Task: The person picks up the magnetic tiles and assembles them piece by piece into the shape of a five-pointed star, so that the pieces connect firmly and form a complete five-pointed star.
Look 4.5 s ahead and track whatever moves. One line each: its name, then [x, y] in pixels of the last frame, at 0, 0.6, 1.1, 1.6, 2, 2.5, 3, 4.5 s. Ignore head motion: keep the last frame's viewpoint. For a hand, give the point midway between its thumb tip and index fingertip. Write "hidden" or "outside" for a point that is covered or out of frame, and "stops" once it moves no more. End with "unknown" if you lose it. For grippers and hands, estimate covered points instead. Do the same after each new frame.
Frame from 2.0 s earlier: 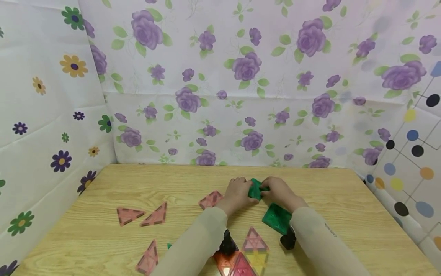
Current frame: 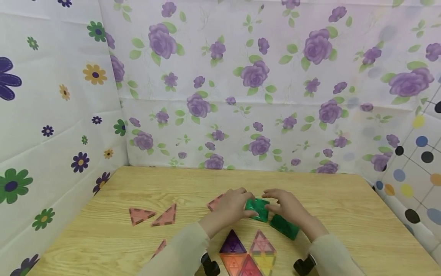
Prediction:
pink triangular magnetic tile: [161, 248] [161, 248] [161, 248] [161, 248] [161, 248] [161, 248] [167, 260] [181, 258]
left hand: [253, 206] [241, 211] [213, 220] [191, 233] [175, 245] [169, 257] [172, 261] [186, 257]
right hand: [260, 199] [255, 201] [240, 213] [222, 229] [209, 239] [197, 251] [189, 264] [194, 256]

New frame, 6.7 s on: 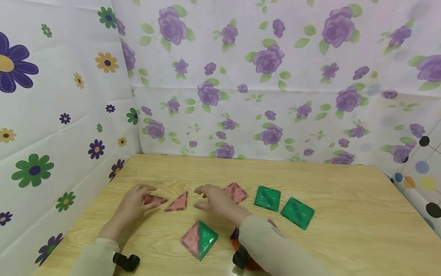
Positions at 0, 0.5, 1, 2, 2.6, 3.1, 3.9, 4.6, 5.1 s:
pink triangular magnetic tile: [154, 200] [153, 200] [153, 200] [161, 203] [176, 204] [180, 207] [189, 204] stops
pink triangular magnetic tile: [179, 203] [179, 203] [179, 203] [183, 203] [192, 203] [194, 203] [198, 202] stops
left hand: [158, 195] [153, 197] [153, 198] [162, 199] [177, 204] [185, 207] [194, 206] [196, 198] [218, 201]
right hand: [192, 197] [184, 196] [182, 197] [186, 201] [195, 198] [198, 199] [202, 202] [211, 198] [228, 196]

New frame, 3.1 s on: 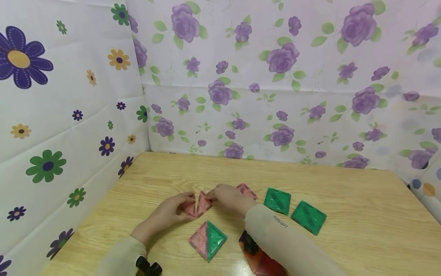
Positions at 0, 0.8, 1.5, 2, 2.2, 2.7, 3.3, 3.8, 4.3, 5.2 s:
pink triangular magnetic tile: [189, 207] [198, 205] stops
pink triangular magnetic tile: [203, 204] [208, 203] [212, 202] stops
left hand: [194, 207] [203, 206] [205, 198] [227, 202] [235, 207] [251, 225] [254, 242] [249, 243] [249, 246] [253, 244]
right hand: [206, 199] [211, 203] [220, 199] [239, 198] [246, 199] [264, 208] [279, 223] [284, 233] [283, 239] [277, 238]

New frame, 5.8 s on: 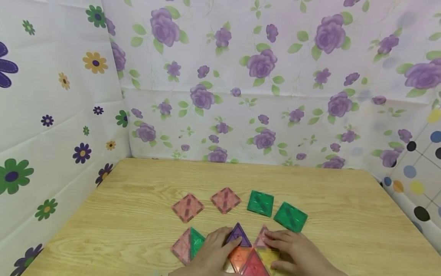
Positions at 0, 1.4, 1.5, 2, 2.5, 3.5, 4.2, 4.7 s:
right hand: [261, 247] [268, 250] [268, 249] [270, 244] [272, 242] [268, 242] [272, 236] [271, 234]

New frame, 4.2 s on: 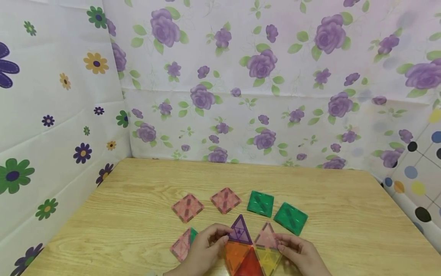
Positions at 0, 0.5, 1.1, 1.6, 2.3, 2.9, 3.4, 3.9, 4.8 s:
left hand: [229, 231] [229, 230] [231, 226] [234, 224] [237, 222] [242, 233] [241, 234] [242, 236] [244, 241]
right hand: [271, 236] [271, 235] [270, 236] [268, 234] [266, 226] [262, 229] [259, 232] [260, 234] [256, 237]

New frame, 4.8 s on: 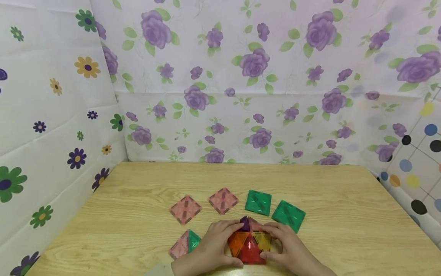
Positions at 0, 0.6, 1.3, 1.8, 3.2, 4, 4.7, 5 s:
left hand: [242, 241] [241, 236] [241, 235] [235, 216] [247, 197] stops
right hand: [254, 236] [253, 233] [253, 232] [265, 217] [261, 197] [254, 197] stops

